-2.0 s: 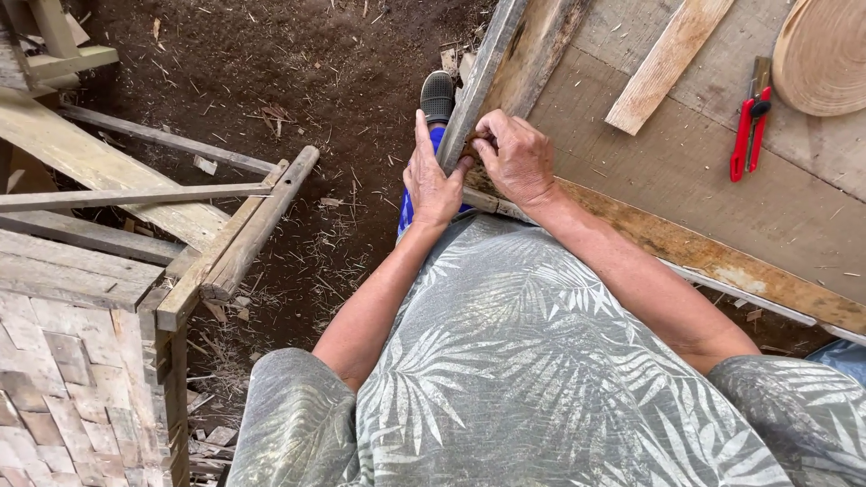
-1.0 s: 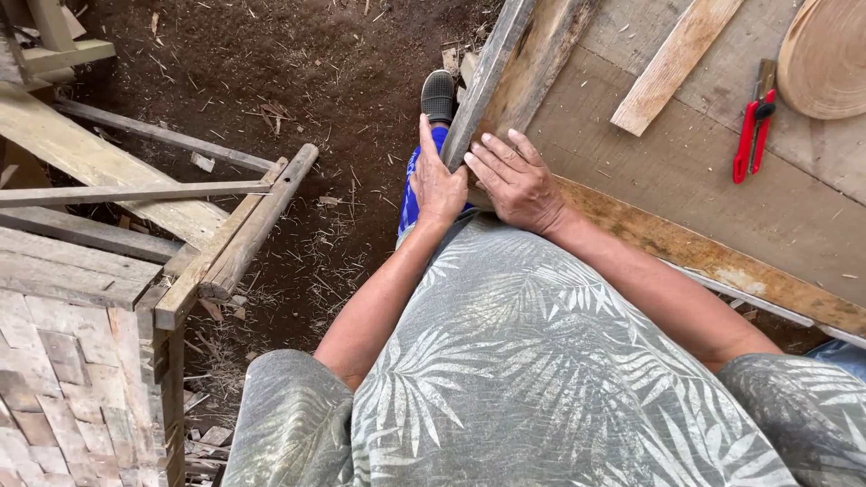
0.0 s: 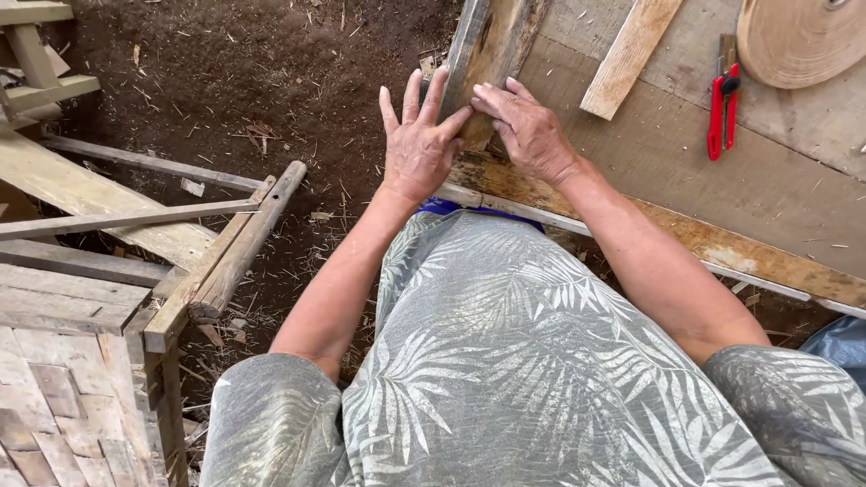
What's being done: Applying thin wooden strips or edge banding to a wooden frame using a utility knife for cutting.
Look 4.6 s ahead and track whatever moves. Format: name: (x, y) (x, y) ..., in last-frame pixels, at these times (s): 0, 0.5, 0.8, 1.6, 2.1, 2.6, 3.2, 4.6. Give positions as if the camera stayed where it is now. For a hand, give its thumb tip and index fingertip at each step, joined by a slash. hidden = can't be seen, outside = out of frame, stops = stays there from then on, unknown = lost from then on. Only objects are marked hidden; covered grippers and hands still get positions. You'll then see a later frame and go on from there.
red utility knife: (724, 97) (729, 96) (730, 96) (522, 169) (513, 166) (512, 166) (515, 166) (539, 159)
left hand: (458, 140)/(472, 108) (449, 141)/(466, 98) (448, 139)/(444, 55) (461, 142)/(448, 49) (467, 144)/(445, 49) (464, 141)/(442, 49) (486, 138)/(452, 37) (463, 153)/(423, 80)
right hand: (497, 123)/(479, 85) (715, 112)/(764, 77) (711, 115)/(751, 79) (532, 187)/(518, 153) (530, 178)/(507, 155) (543, 174)/(508, 152) (539, 174)/(509, 152) (532, 171)/(535, 156)

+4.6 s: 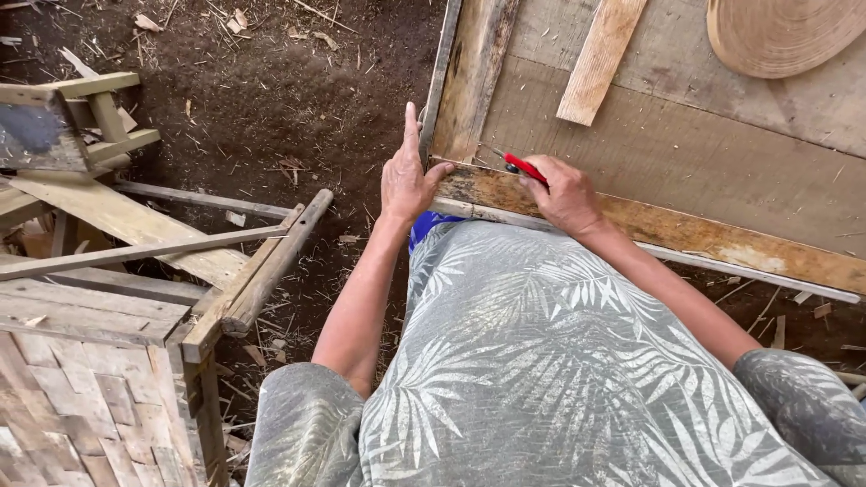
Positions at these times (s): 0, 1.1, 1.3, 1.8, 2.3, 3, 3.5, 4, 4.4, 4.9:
red utility knife: (524, 168) (518, 179) (515, 180) (505, 179) (513, 167) (484, 171) stops
left hand: (452, 168)/(407, 105) (448, 164)/(416, 122) (448, 162)/(417, 121) (449, 161)/(418, 120) (446, 169)/(415, 122) (440, 173)/(417, 131) (437, 164)/(418, 127) (427, 133)/(440, 68) (435, 148)/(480, 128) (452, 142)/(475, 128)
right hand: (521, 181)/(522, 165) (520, 187)/(519, 174) (518, 188)/(517, 175) (507, 183)/(504, 174) (515, 178)/(511, 167) (500, 183)/(477, 161) (502, 180)/(479, 163) (516, 175)/(475, 161) stops

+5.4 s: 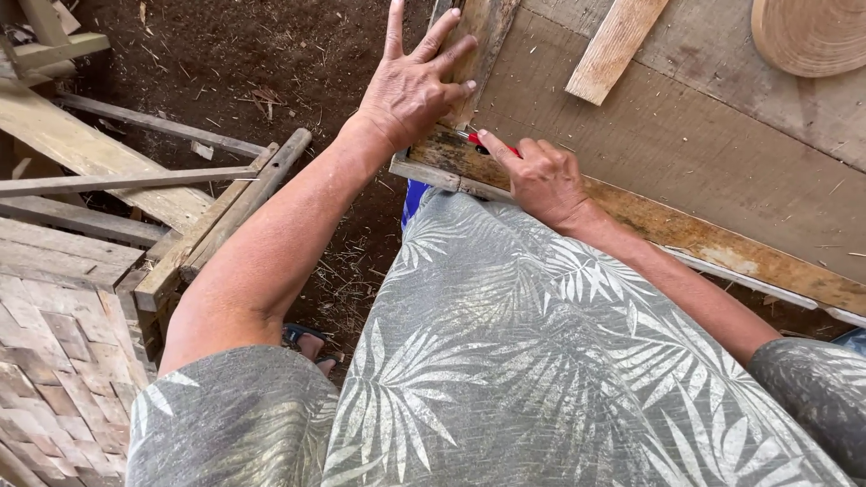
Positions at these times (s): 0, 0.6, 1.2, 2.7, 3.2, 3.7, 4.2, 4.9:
red utility knife: (489, 143) (496, 146) (528, 153) (508, 55) (518, 52) (499, 133) (478, 144) (499, 149)
left hand: (446, 101)/(474, 91) (450, 100)/(456, 103) (437, 98)/(473, 87) (429, 121)/(409, 83) (432, 128)/(408, 82) (432, 130)/(421, 76) (408, 132)/(456, 94) (399, 123)/(464, 96)
right hand: (522, 156)/(484, 134) (513, 156)/(494, 131) (540, 166)/(529, 139) (482, 83)/(489, 81) (485, 79)/(493, 73) (507, 150)/(507, 115) (503, 151)/(477, 132) (514, 157)/(499, 134)

